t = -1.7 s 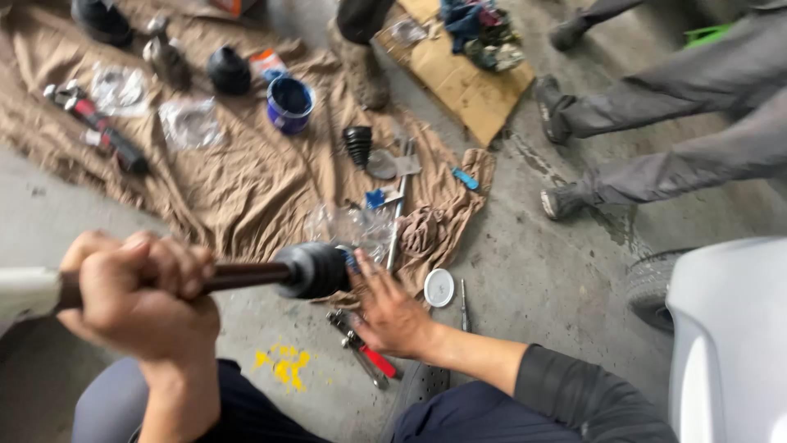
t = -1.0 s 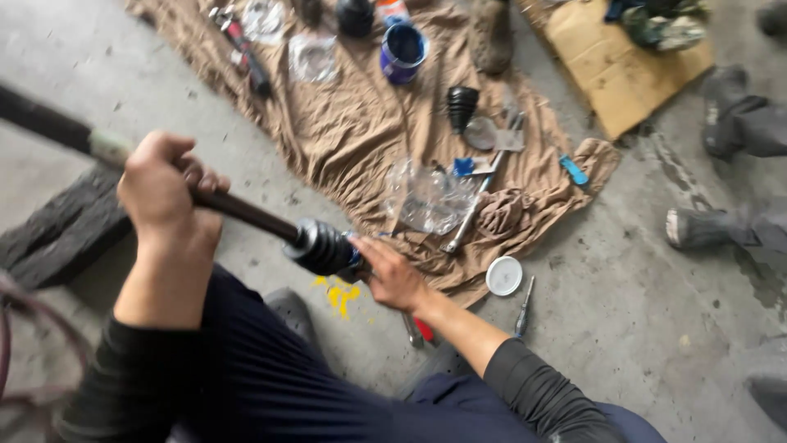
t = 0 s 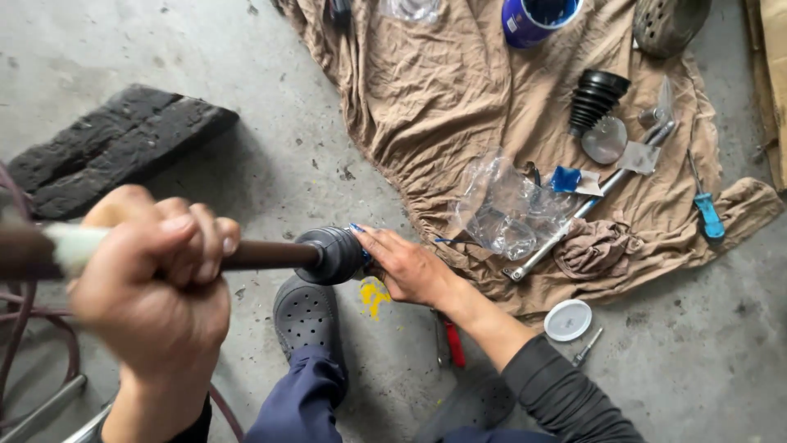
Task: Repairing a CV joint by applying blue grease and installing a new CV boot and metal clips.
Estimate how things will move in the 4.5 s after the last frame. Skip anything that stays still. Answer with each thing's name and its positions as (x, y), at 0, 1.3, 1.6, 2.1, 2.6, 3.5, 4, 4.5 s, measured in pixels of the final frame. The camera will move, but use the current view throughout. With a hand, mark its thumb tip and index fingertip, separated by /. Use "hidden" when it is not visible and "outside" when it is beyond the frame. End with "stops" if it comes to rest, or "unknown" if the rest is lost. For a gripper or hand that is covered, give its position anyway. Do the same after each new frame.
CV axle shaft with black boots: (111, 252) (157, 363) (140, 367) (136, 356) (152, 360) (147, 320) (157, 291) (200, 288)
left hand: (165, 228)/(147, 277) (196, 323)/(196, 357) (181, 327)/(177, 355) (178, 314)/(175, 347) (197, 313)/(192, 350) (146, 300)/(159, 347) (106, 258)/(110, 280) (251, 261)/(251, 280)
right hand: (381, 265)/(357, 226) (392, 237)/(386, 188) (400, 234)/(413, 181) (400, 248)/(384, 215) (409, 244)/(381, 213) (363, 241)/(409, 184) (402, 271)/(448, 227) (382, 286)/(376, 238)

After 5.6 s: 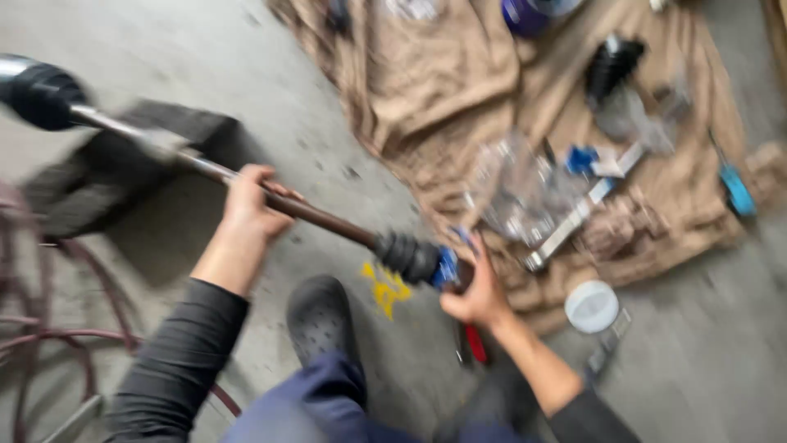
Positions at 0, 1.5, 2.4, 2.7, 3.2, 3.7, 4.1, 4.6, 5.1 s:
CV axle shaft with black boots: (228, 176) (227, 168) (233, 172) (237, 171) (241, 173) (232, 171) (237, 173) (239, 174) (245, 177)
left hand: (268, 168)/(264, 182) (398, 226)/(401, 229) (401, 229)/(403, 229) (404, 229)/(404, 230) (404, 230)/(408, 231) (399, 230)/(405, 234) (401, 232)/(405, 236) (403, 233)/(405, 233) (412, 242)/(409, 241)
right hand: (446, 294)/(463, 232) (438, 272)/(445, 232) (456, 268)/(436, 237) (466, 262)/(437, 244) (463, 243)/(439, 226) (460, 273)/(428, 251) (462, 255)/(435, 245) (437, 291)/(437, 247) (474, 279)/(457, 239)

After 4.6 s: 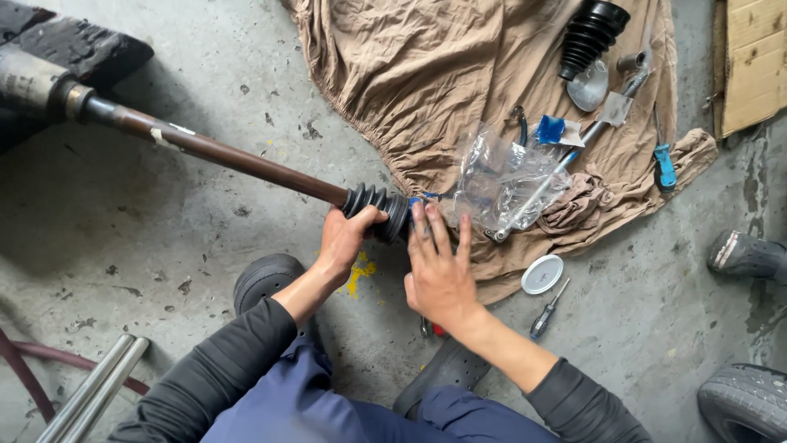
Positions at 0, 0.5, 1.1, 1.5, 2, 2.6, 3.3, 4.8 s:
CV axle shaft with black boots: (162, 133) (174, 139) (162, 132) (162, 132) (162, 132) (117, 128) (97, 108) (110, 112)
left hand: (379, 212)/(378, 210) (386, 220)/(379, 217) (380, 234)/(351, 218) (555, 273)/(479, 258) (554, 151)/(538, 139) (362, 264)/(400, 184) (345, 239)/(367, 178) (363, 241)/(370, 178)
right hand: (413, 272)/(415, 226) (456, 262)/(444, 221) (546, 294)/(525, 251) (532, 224)/(506, 182) (550, 211)/(547, 161) (443, 258)/(443, 213) (439, 258)/(446, 223) (393, 252)/(427, 209)

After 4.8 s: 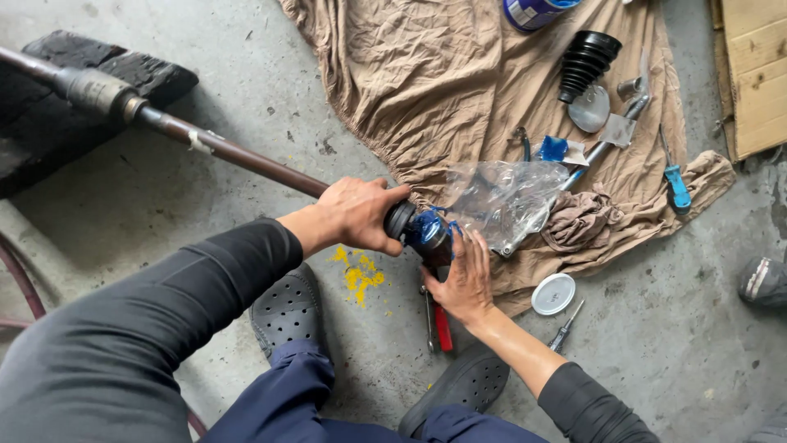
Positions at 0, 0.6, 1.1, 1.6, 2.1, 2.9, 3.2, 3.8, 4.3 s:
CV axle shaft with black boots: (199, 138) (201, 144) (207, 140) (204, 143) (207, 139) (200, 113) (192, 103) stops
large clear plastic bag: (504, 199) (504, 199) (504, 199) (504, 199) (504, 199) (504, 199) (504, 199) (529, 123) (421, 132)
left hand: (395, 253)/(403, 197) (395, 255)/(402, 204) (395, 256)/(401, 208) (396, 254)/(401, 204) (395, 254)/(399, 206) (405, 244)/(410, 190) (409, 253)/(430, 172) (503, 125)/(530, 100) (515, 192)/(542, 190)
right hand: (424, 269)/(456, 225) (438, 263)/(444, 210) (433, 267)/(446, 210) (425, 276)/(427, 233) (428, 269)/(423, 234) (551, 295)/(559, 251) (606, 318)/(630, 272) (601, 313)/(619, 265) (603, 307)/(622, 261)

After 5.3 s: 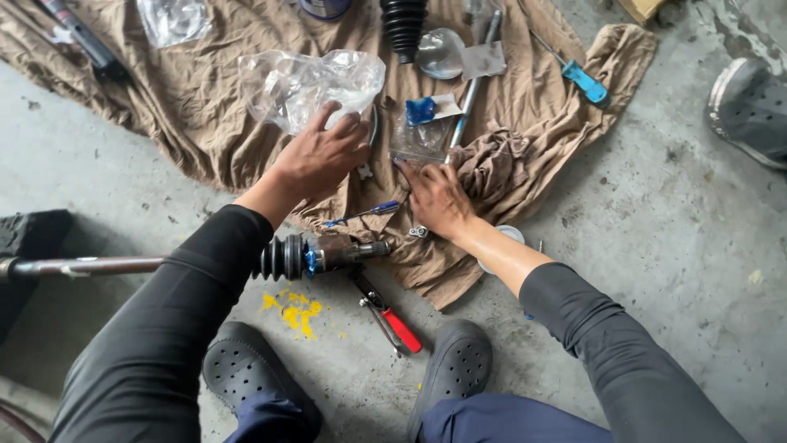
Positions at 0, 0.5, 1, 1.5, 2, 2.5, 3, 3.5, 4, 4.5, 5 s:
CV axle shaft with black boots: (74, 266) (74, 266) (74, 266) (74, 266) (74, 266) (74, 266) (74, 266) (91, 320) (92, 317) (97, 316) (98, 313)
small clear bag of metal clips: (421, 138) (405, 144) (316, 181) (338, 187) (362, 194) (371, 178) stops
black-handled cutting pliers: (370, 138) (338, 166) stops
thin metal circlip: hidden hidden hidden hidden (263, 209) (281, 278) (293, 270) (284, 244) hidden hidden hidden
left hand: (339, 163)/(367, 147) (276, 283)/(279, 259) (271, 294)/(237, 303) (283, 354)/(285, 323) (229, 278)/(188, 248) (271, 299)/(270, 293) (274, 297)/(271, 292) (299, 297)/(241, 309) (293, 306)/(255, 302) stops
right hand: (416, 194)/(400, 158) (426, 187)/(413, 148) (316, 210)/(292, 168) (307, 229)/(266, 210) (276, 210)/(213, 184) (294, 259)/(231, 251) (288, 251)/(269, 223) (282, 236)/(261, 210) (282, 232)/(256, 215) (279, 252)/(252, 237) (280, 242)/(267, 231)

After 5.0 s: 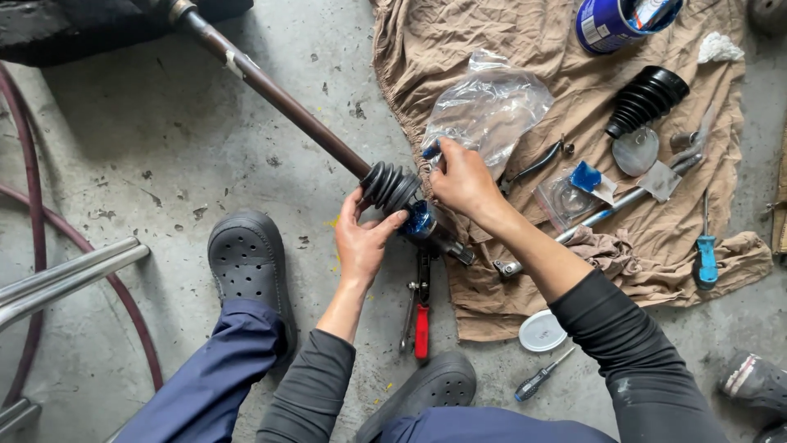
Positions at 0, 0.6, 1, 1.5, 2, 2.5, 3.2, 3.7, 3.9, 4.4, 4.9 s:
CV axle shaft with black boots: (237, 62) (250, 59) (247, 62) (247, 62) (250, 59) (247, 66) (246, 62) (255, 64) (251, 59) (240, 55) (233, 60)
thin metal circlip: hidden (422, 197) (439, 182) hidden hidden hidden hidden hidden hidden (433, 193) (428, 194)
left hand: (403, 214)/(369, 184) (406, 212)/(371, 185) (409, 213)/(380, 197) (412, 217)/(371, 199) (407, 218)/(377, 201) (408, 218)/(382, 206) (405, 218)/(380, 205) (412, 220)/(382, 207) (412, 221)/(383, 205) (408, 219)/(377, 202) (403, 215)/(374, 201)
right hand: (439, 166)/(437, 147) (432, 174)/(425, 162) (450, 157)/(446, 146) (463, 160)/(459, 126) (470, 167)/(457, 127) (440, 175)/(432, 144) (423, 181)/(415, 159) (424, 191)/(411, 160) (432, 191)/(419, 155) (440, 191)/(436, 157) (433, 192)/(435, 169)

